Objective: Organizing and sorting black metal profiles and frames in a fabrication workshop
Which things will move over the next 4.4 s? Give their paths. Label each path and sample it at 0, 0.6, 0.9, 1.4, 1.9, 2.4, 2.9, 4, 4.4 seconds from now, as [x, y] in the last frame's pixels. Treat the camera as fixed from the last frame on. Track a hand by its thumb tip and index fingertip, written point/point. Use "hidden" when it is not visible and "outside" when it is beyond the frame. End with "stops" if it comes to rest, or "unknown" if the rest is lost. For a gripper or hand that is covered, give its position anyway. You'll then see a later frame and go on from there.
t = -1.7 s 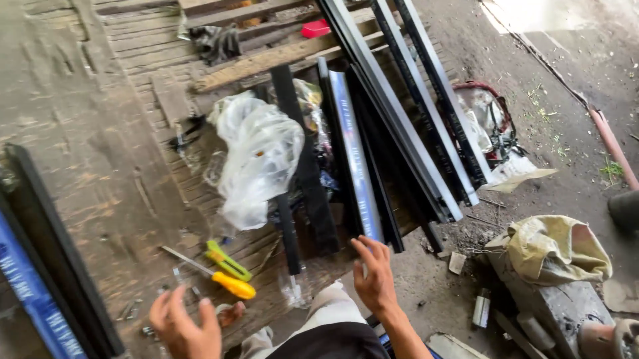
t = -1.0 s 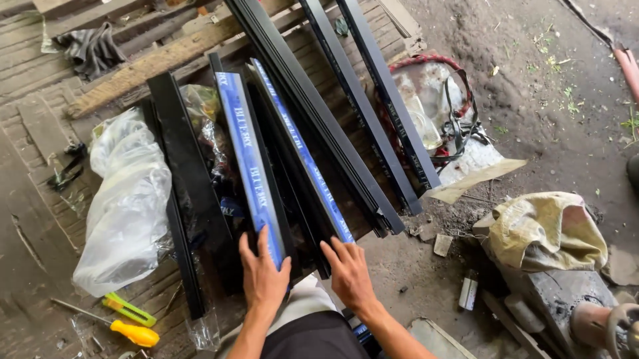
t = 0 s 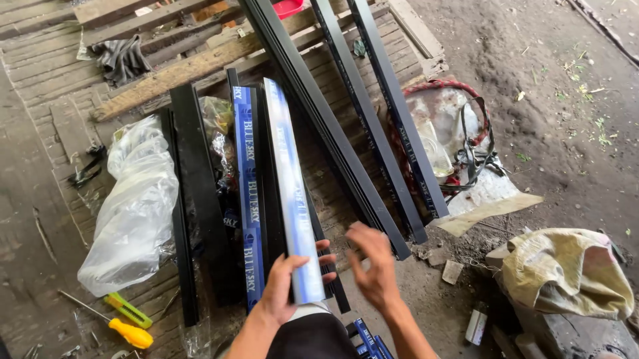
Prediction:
wide black profile with blue tape: [293, 189] [288, 193] [290, 201] [323, 185] [333, 188] stops
wide black profile with blue tape: [250, 194] [250, 194] [250, 194] [250, 194] [250, 194] [250, 194] [250, 194] [245, 208] [269, 205]
long black grooved profile: [324, 130] [335, 116] [340, 117] [343, 130] stops
narrow black channel profile: [327, 244] [327, 244] [327, 244] [327, 244] [299, 198] [307, 211] [309, 202] stops
left hand: [309, 258]/[322, 238] [312, 278]/[264, 241] [319, 286]/[267, 249] [342, 300]/[329, 261] [313, 283]/[308, 274] [320, 282]/[306, 273] [321, 289]/[310, 280] [253, 280]/[230, 267] [270, 309]/[260, 273]
right hand: [349, 253]/[346, 238] [394, 225]/[399, 202] [399, 220]/[401, 201] [345, 237]/[347, 209] [320, 281]/[328, 240] [332, 296]/[329, 263] [330, 289]/[333, 260] [275, 295]/[271, 265] [281, 275]/[279, 245]

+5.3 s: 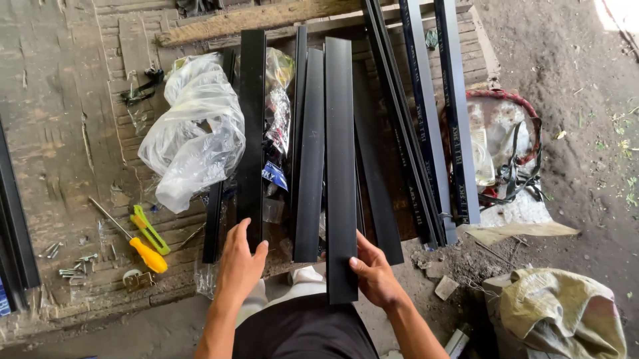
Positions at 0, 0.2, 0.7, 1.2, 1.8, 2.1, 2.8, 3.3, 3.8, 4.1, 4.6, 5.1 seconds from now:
wide black profile with blue tape: [340, 170] [352, 166] [374, 162] [380, 161] [357, 159] [304, 167] [5, 217] outside [56, 263] [83, 257] [77, 257] [56, 254]
left hand: [264, 241]/[247, 219] [273, 234]/[241, 212] [270, 231]/[235, 207] [267, 231]/[233, 208] [269, 229]/[235, 207] [258, 251]/[231, 223] [16, 341]/[36, 304] outside/[39, 303] outside/[65, 312] outside/[26, 306] outside/[4, 313] outside/[2, 308]
right hand: [348, 260]/[341, 225] [359, 247]/[359, 214] [388, 234]/[383, 209] [399, 245]/[388, 207] [365, 262]/[365, 218] [309, 284]/[320, 228] outside/[62, 288] outside/[18, 311] [122, 317]/[109, 307] [115, 308]/[86, 303] [107, 311]/[79, 303] [99, 333]/[76, 315]

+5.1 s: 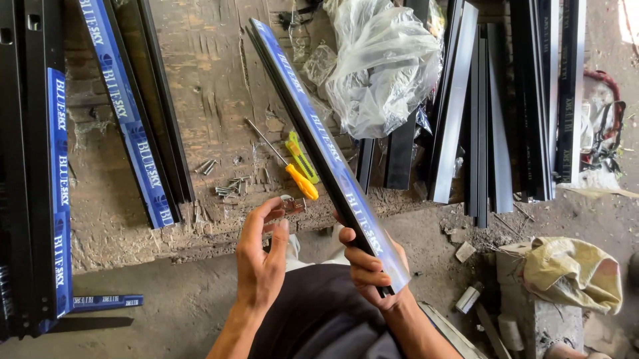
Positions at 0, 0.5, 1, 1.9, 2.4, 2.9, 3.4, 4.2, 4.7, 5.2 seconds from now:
wide black profile with blue tape: [324, 155] [264, 152] [242, 162] [552, 27] [622, 37] [593, 48] [599, 57] [569, 66] [438, 85] [203, 118]
plain wide black profile: [454, 103] [454, 103] [454, 103] [454, 103] [454, 103] [458, 90] [467, 78] [449, 101] stops
translucent white plastic bag: [384, 65] [384, 65] [384, 65] [384, 65] [379, 46] [377, 59] stops
left hand: [283, 222]/[283, 199] [283, 218]/[278, 175] [299, 222]/[281, 183] [403, 180]/[385, 149] [418, 88]/[413, 61] [475, 154]/[465, 129] [475, 140]/[457, 114] [432, 149]/[427, 133] [198, 204]/[161, 217] [171, 210]/[140, 209]
right hand: [369, 229]/[335, 214] [371, 238]/[319, 250] [389, 253]/[350, 284] [442, 234]/[446, 186] [512, 165]/[545, 145] [494, 158]/[526, 139] [492, 158]/[523, 137] [497, 158]/[519, 140] unknown

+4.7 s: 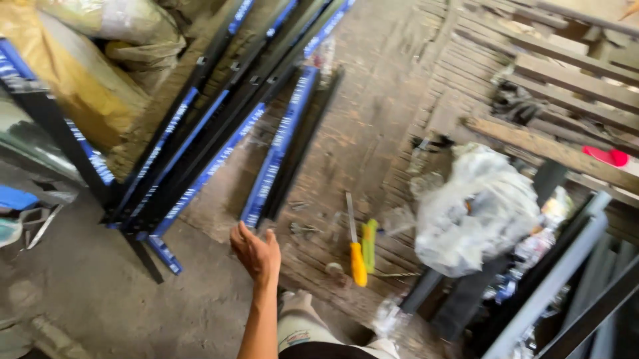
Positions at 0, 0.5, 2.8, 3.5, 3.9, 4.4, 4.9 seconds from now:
wide black profile with blue tape: [508, 262] [328, 183] [281, 151] [377, 185] [515, 266] [461, 241] [461, 241]
wide black profile with blue tape: [281, 148] [275, 142] hidden [281, 126] [280, 130] [262, 131] [258, 166]
left hand: [269, 230]/[242, 222] [252, 221]/[236, 207] unknown

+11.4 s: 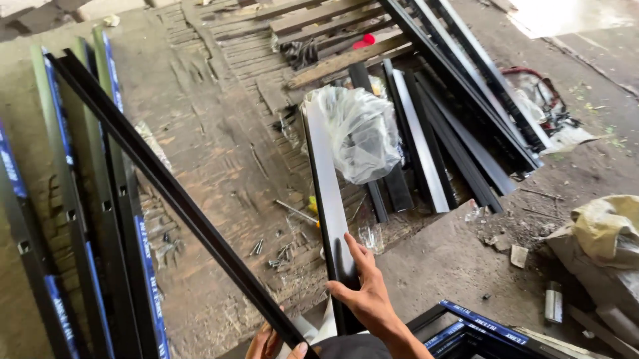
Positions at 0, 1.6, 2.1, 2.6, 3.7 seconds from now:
wide black profile with blue tape: [329, 209] hidden hidden [253, 162] [352, 128]
narrow black channel profile: [180, 199] hidden hidden [217, 175] [307, 157]

